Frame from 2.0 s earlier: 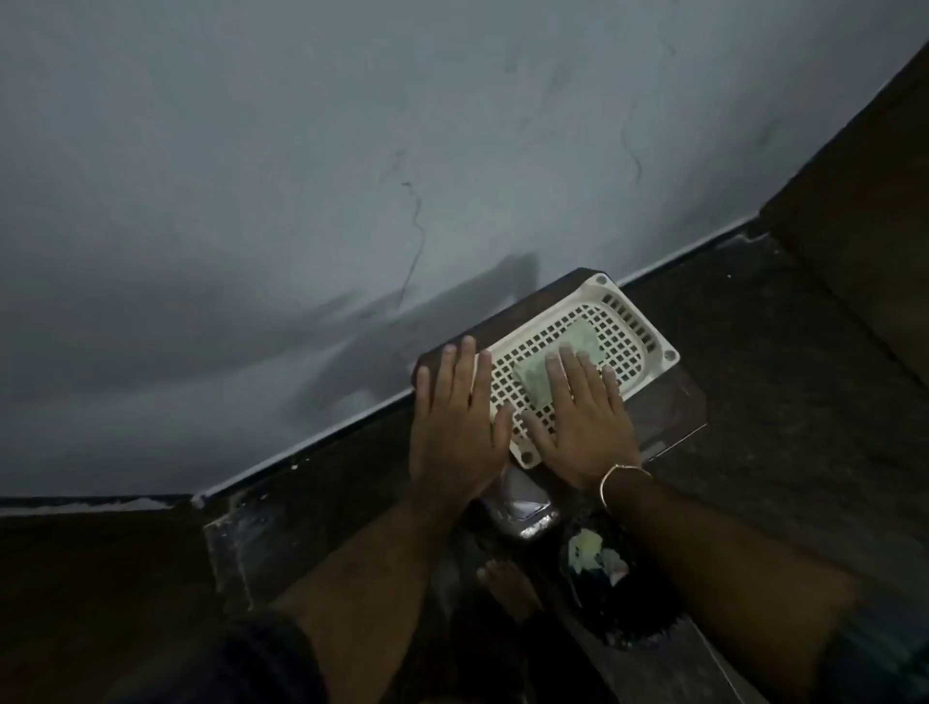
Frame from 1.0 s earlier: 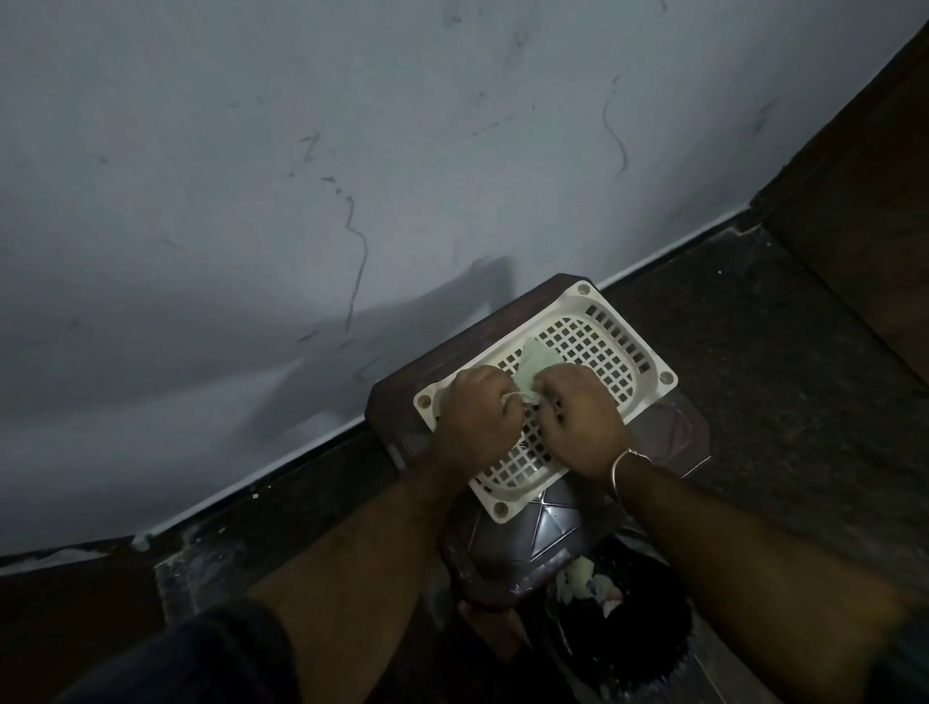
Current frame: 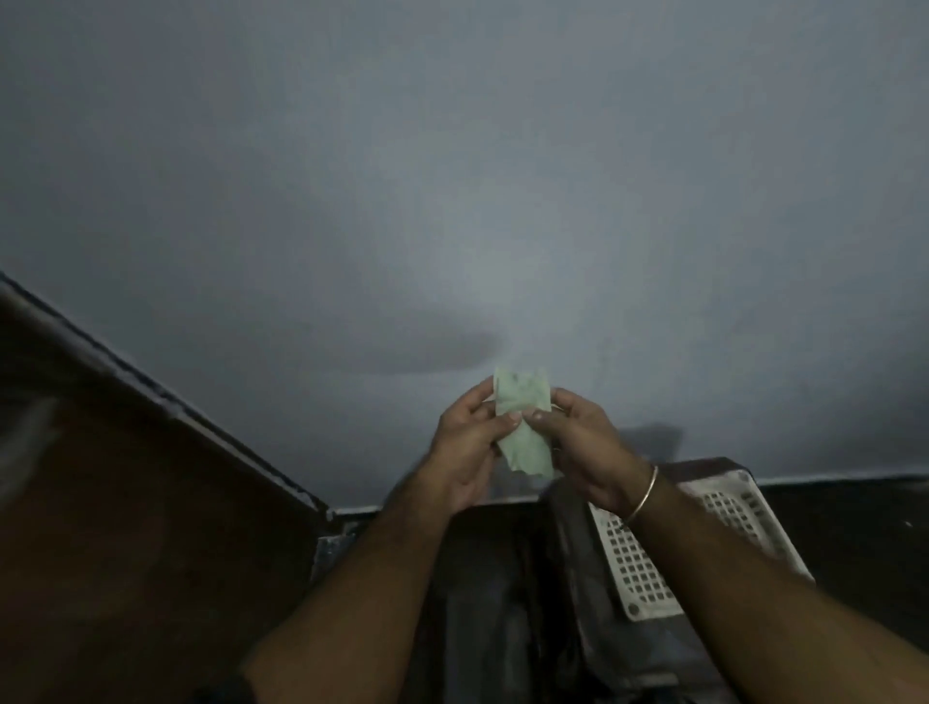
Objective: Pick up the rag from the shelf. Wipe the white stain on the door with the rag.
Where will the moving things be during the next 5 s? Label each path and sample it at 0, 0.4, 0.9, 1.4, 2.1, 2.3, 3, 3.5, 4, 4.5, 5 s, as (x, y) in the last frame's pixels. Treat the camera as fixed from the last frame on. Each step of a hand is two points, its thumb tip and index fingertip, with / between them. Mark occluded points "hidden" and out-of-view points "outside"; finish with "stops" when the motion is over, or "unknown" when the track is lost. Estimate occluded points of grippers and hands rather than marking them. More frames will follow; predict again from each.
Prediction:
light green rag: (524, 418) (171, 186) outside outside outside outside outside outside outside outside outside
left hand: (517, 422)/(509, 386) (157, 209)/(90, 188) outside outside outside outside outside outside outside outside outside
right hand: (529, 414)/(517, 399) (222, 174)/(190, 148) outside outside outside outside outside outside outside outside outside

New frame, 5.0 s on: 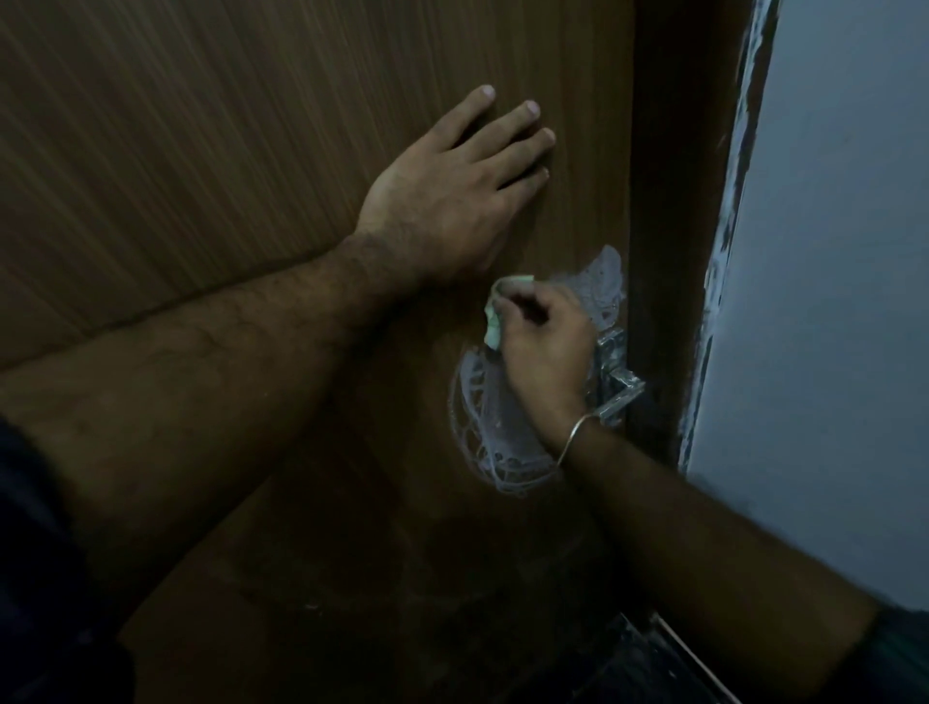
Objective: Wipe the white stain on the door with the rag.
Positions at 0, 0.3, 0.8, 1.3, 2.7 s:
light green rag: (499, 302) (484, 338) (464, 345) (483, 346) (476, 434)
left hand: (518, 209)/(541, 153) (512, 219)/(536, 169) (511, 223)/(538, 170) (488, 273)/(514, 223) (444, 350)/(470, 304)
right hand: (506, 302)/(501, 285) (489, 335)/(483, 323) (470, 343)/(463, 333) (491, 348)/(486, 337) (480, 432)/(476, 426)

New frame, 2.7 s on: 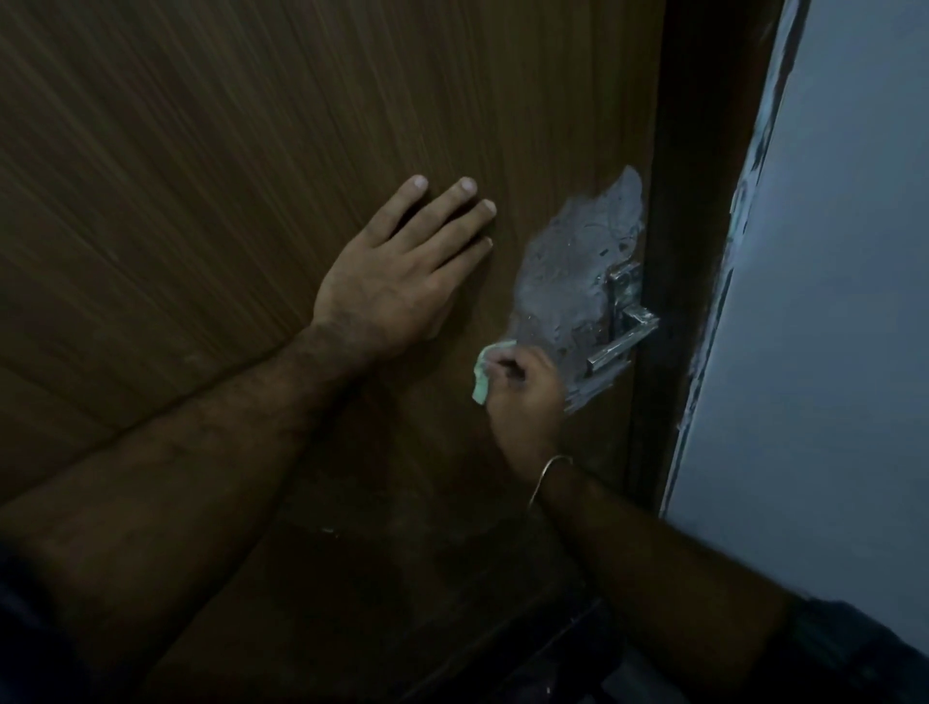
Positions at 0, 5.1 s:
light green rag: (486, 366) (516, 396)
left hand: (456, 274)/(483, 224) (464, 319)/(487, 270)
right hand: (491, 364)/(487, 358) (524, 386)/(530, 385)

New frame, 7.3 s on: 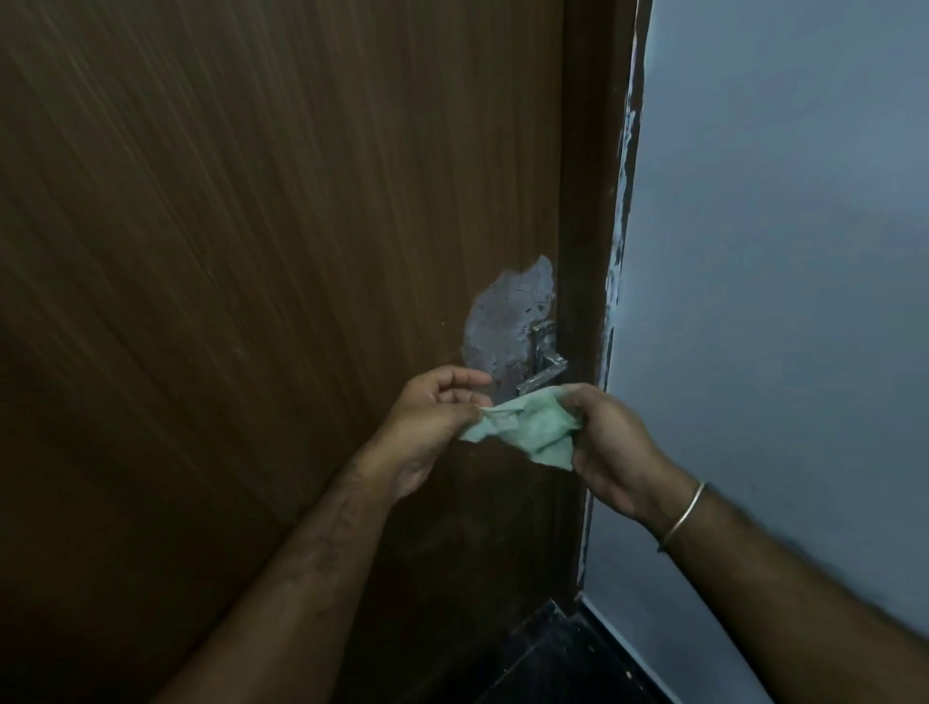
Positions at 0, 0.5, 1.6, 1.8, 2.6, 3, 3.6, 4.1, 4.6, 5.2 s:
light green rag: (530, 425) (505, 450) (513, 438) (515, 434) (521, 419) (503, 417) (487, 299) (471, 321) (542, 263) (513, 277)
left hand: (479, 415)/(490, 386) (469, 427)/(482, 422) (490, 424)/(505, 431) (506, 417)/(509, 412) (520, 411)/(517, 398) (501, 408)/(499, 393) (457, 346)/(459, 306) (443, 347)/(446, 310) stops
right hand: (557, 398)/(537, 395) (518, 476)/(517, 430) (524, 445)/(519, 414) (524, 432)/(512, 417) (522, 425)/(524, 391) (511, 419)/(521, 391) (495, 303)/(484, 289) (475, 337)/(464, 326) (545, 279)/(532, 258) (519, 281)/(513, 273)

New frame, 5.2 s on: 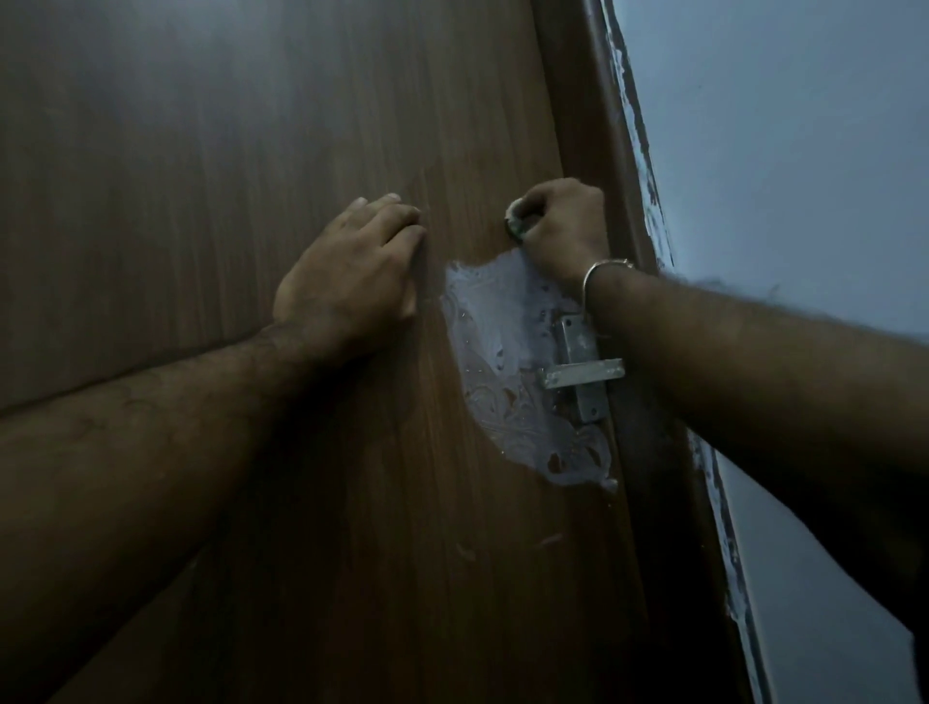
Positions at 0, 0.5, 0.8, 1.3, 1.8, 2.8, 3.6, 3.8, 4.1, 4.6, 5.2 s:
light green rag: (515, 219) (426, 277) (425, 284) (438, 274) (446, 306) (502, 451) (583, 481) (572, 481) (476, 530) (573, 498) (592, 458)
left hand: (408, 272)/(414, 223) (410, 270)/(408, 222) (408, 270)/(407, 217) (421, 262)/(415, 230) (419, 261)/(416, 233) (447, 431)/(450, 384) (449, 458)/(465, 416) (453, 459)/(468, 417) (444, 469)/(463, 418) (439, 469)/(469, 424) (455, 453)/(464, 420)
right hand: (523, 222)/(515, 214) (430, 261)/(424, 253) (436, 272)/(423, 262) (449, 270)/(440, 260) (455, 317)/(440, 307) (515, 492)/(497, 462) (598, 500)/(577, 484) (589, 507)/(566, 493) (495, 567)/(467, 551) (583, 532)/(557, 504) (601, 483)/(582, 453)

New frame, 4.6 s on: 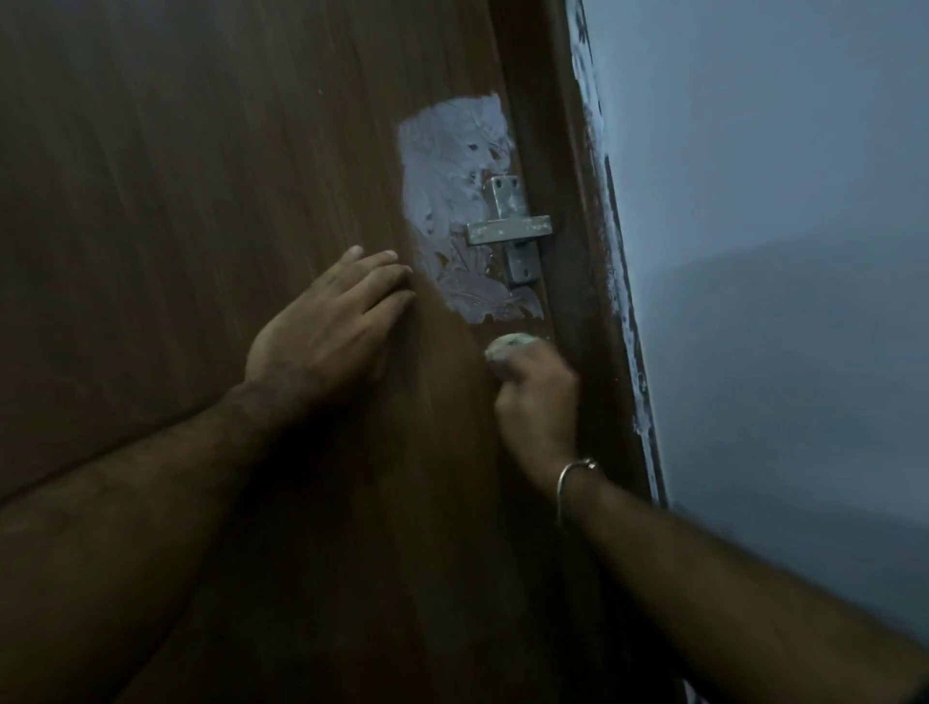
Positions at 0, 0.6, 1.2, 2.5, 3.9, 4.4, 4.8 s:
light green rag: (507, 350) (523, 314) (539, 301) (488, 278) (444, 256) (477, 262) (448, 264)
left hand: (377, 329)/(402, 287) (390, 313)/(397, 283) (402, 320)/(403, 290) (403, 326)/(402, 296) (399, 326)/(399, 290) stops
right hand: (515, 377)/(492, 356) (532, 335)/(515, 312) (547, 316)/(532, 298) (497, 304)/(478, 284) (455, 289)/(433, 269) (480, 302)/(478, 254) (429, 321)/(428, 265)

